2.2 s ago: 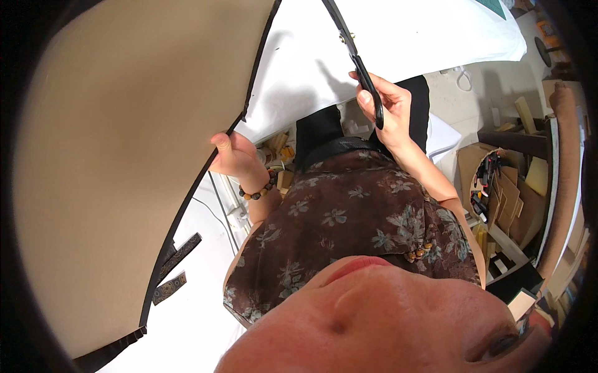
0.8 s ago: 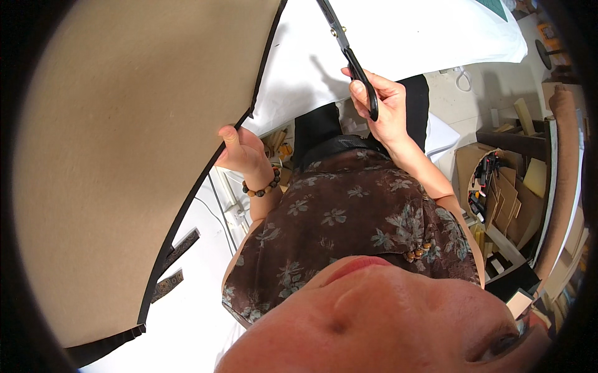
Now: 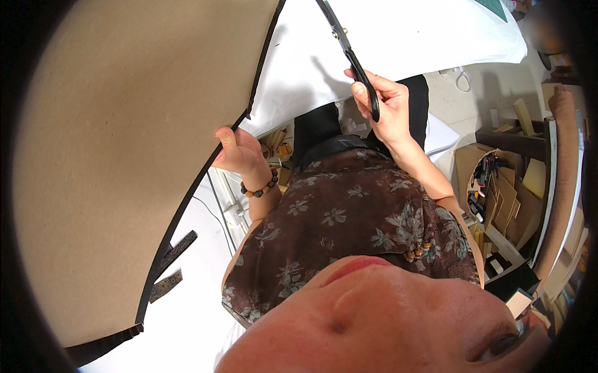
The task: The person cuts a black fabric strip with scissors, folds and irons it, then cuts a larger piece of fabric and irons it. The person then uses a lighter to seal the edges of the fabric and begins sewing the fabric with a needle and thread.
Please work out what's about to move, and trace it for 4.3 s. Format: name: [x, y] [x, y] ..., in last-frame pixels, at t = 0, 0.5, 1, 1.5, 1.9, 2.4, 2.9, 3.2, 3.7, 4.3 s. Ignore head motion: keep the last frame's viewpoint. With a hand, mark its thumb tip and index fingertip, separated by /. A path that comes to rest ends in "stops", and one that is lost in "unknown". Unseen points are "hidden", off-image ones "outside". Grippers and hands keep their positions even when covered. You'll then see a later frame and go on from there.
tan board with black fabric edging: [129, 149] [126, 139] [185, 63] [339, 59] [322, 71] [322, 71] [322, 71] [322, 71] [322, 71] [332, 73]
large black tailor's scissors: [344, 41] [342, 36] [413, 39] [421, 70] [377, 92] [360, 105] [361, 95] [364, 77] [369, 82] [382, 40]
left hand: [223, 125]/[200, 124] [222, 122]/[200, 119] [242, 98]/[227, 88] [315, 79]/[315, 75] [284, 75]/[278, 62] [232, 100]/[241, 107] [251, 174]/[254, 182] [266, 184]/[259, 181] [279, 124]/[287, 122] [280, 93]/[299, 96]
right hand: [348, 88]/[344, 70] [348, 83]/[344, 68] [402, 88]/[410, 71] [419, 116]/[431, 98] [404, 129]/[402, 107] [392, 129]/[384, 108] [388, 124]/[382, 104] [382, 115]/[382, 93] [401, 110]/[393, 83] [391, 73]/[395, 67]

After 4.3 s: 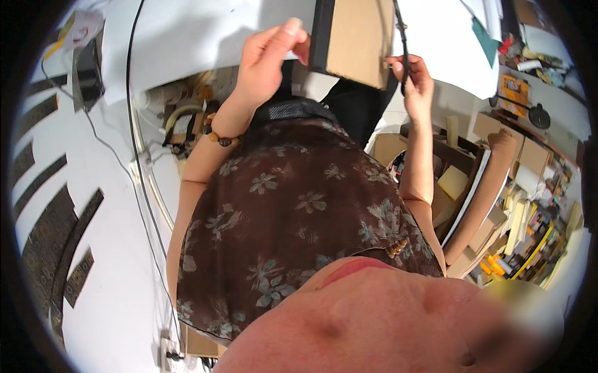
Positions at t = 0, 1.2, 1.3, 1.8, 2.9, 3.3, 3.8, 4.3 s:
tan board with black fabric edging: [353, 39] outside [372, 4] [365, 9] [356, 9] [359, 13] stops
large black tailor's scissors: [404, 33] [483, 87] [480, 85] [476, 94] [481, 91] stops
right hand: [394, 64]/[397, 59] [454, 120]/[487, 112] [453, 118]/[486, 111] [460, 124]/[489, 122] [467, 127]/[491, 123] stops

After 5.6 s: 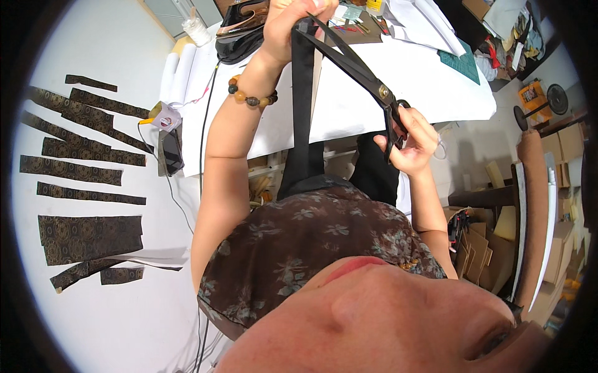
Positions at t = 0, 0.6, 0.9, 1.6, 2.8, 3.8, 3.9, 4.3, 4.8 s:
tan board with black fabric edging: [305, 93] [307, 95] [309, 95] [310, 96] [317, 115] [337, 111] stops
large black tailor's scissors: [383, 91] [381, 88] [381, 88] [383, 86] [439, 103] [367, 122] [366, 122] [360, 126] [368, 116]
left hand: [313, 3]/[304, 27] [320, 3]/[312, 31] [318, 3]/[308, 31] [316, 7]/[310, 32] [342, 169]/[334, 151] [303, 92]/[306, 90] [302, 93]/[303, 90] [313, 108]/[316, 102] [268, 119]/[268, 120]
right hand: [374, 136]/[395, 104] [376, 129]/[395, 102] [376, 130]/[395, 103] [373, 129]/[391, 102] [422, 138]/[433, 126] [396, 160]/[395, 133] [396, 160]/[394, 133] [395, 162]/[390, 135] [396, 153]/[394, 128]

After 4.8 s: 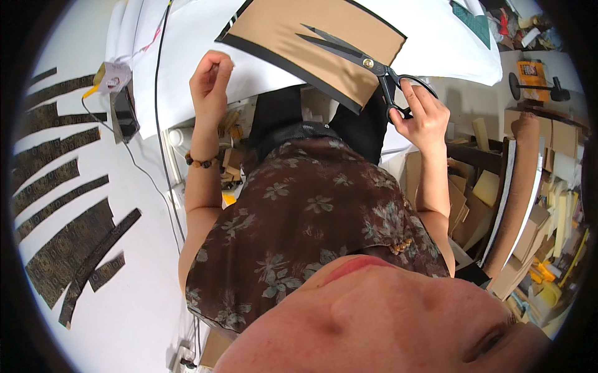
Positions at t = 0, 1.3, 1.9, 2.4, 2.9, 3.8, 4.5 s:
tan board with black fabric edging: [316, 45] [316, 45] [316, 45] [316, 45] [319, 48] [299, 55] [300, 42]
large black tailor's scissors: [369, 63] [405, 27] [426, 32] stops
black and copper cordless iron: hidden hidden hidden outside [458, 30] [431, 51] [488, 42]
left hand: [233, 62]/[233, 64] [206, 139]/[205, 141] [236, 100]/[227, 83] [334, 88]/[337, 52] [347, 37]/[350, 28] [400, 21]/[375, 25] [420, 18]/[388, 18]
right hand: [394, 108]/[398, 81] [413, 62]/[422, 48] outside outside unknown

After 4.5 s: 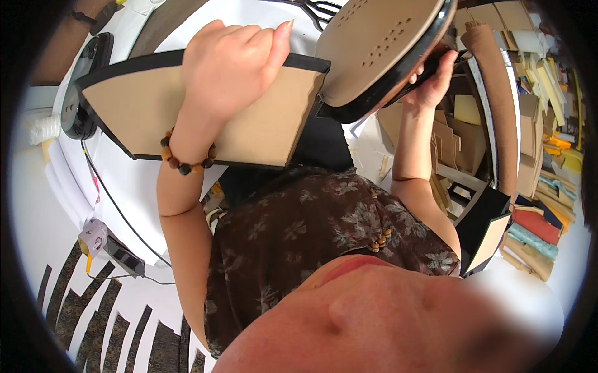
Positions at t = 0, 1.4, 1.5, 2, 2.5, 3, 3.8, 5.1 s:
tan board with black fabric edging: [206, 112] [197, 90] [197, 93] [202, 97] [204, 99] [202, 104] [210, 117] [233, 101]
black and copper cordless iron: [388, 51] [364, 74] [359, 71] [338, 75] [331, 75] [312, 82] [280, 92] [253, 130]
left hand: [288, 28]/[253, 58] [252, 15]/[234, 29] [254, 26]/[239, 32] [260, 44]/[255, 37] [254, 44]/[254, 34] [236, 31]/[238, 19] [209, 113]/[197, 83] [214, 90]/[201, 66]
right hand: [460, 57]/[418, 44] [403, 55]/[400, 62] [372, 54]/[379, 55] [329, 52]/[340, 38] [314, 47]/[328, 37] [282, 49]/[296, 32] [285, 115]/[260, 98] [253, 154]/[236, 131]

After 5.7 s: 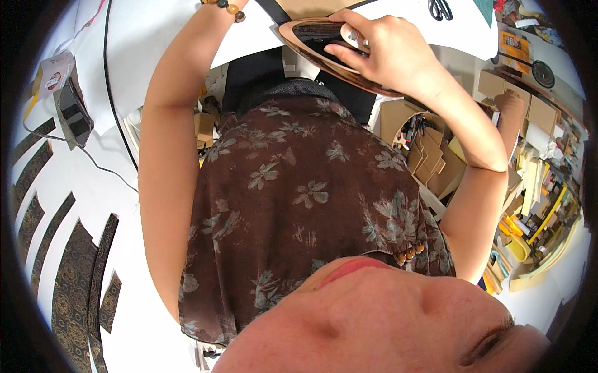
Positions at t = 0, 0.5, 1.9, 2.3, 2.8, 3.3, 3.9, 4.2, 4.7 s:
tan board with black fabric edging: [313, 7] outside outside outside outside outside outside outside outside
large black tailor's scissors: [439, 7] [439, 7] [439, 7] [439, 7] [439, 7] outside [463, 4] [463, 4] hidden
black and copper cordless iron: [341, 51] [328, 35] hidden hidden hidden hidden hidden hidden hidden
pink lighter: [99, 7] [99, 7] [99, 7] [99, 7] [99, 7] [99, 7] [100, 7] [309, 31] [398, 66]
left hand: outside outside [291, 49]/outside [284, 48]/[312, 12] [257, 35]/[251, 39] [231, 51]/[223, 61] [102, 11]/[90, 19] [274, 30]/[280, 14] [297, 37]/[330, 28]
right hand: [335, 49]/[337, 20] [326, 32]/[333, 10] unknown

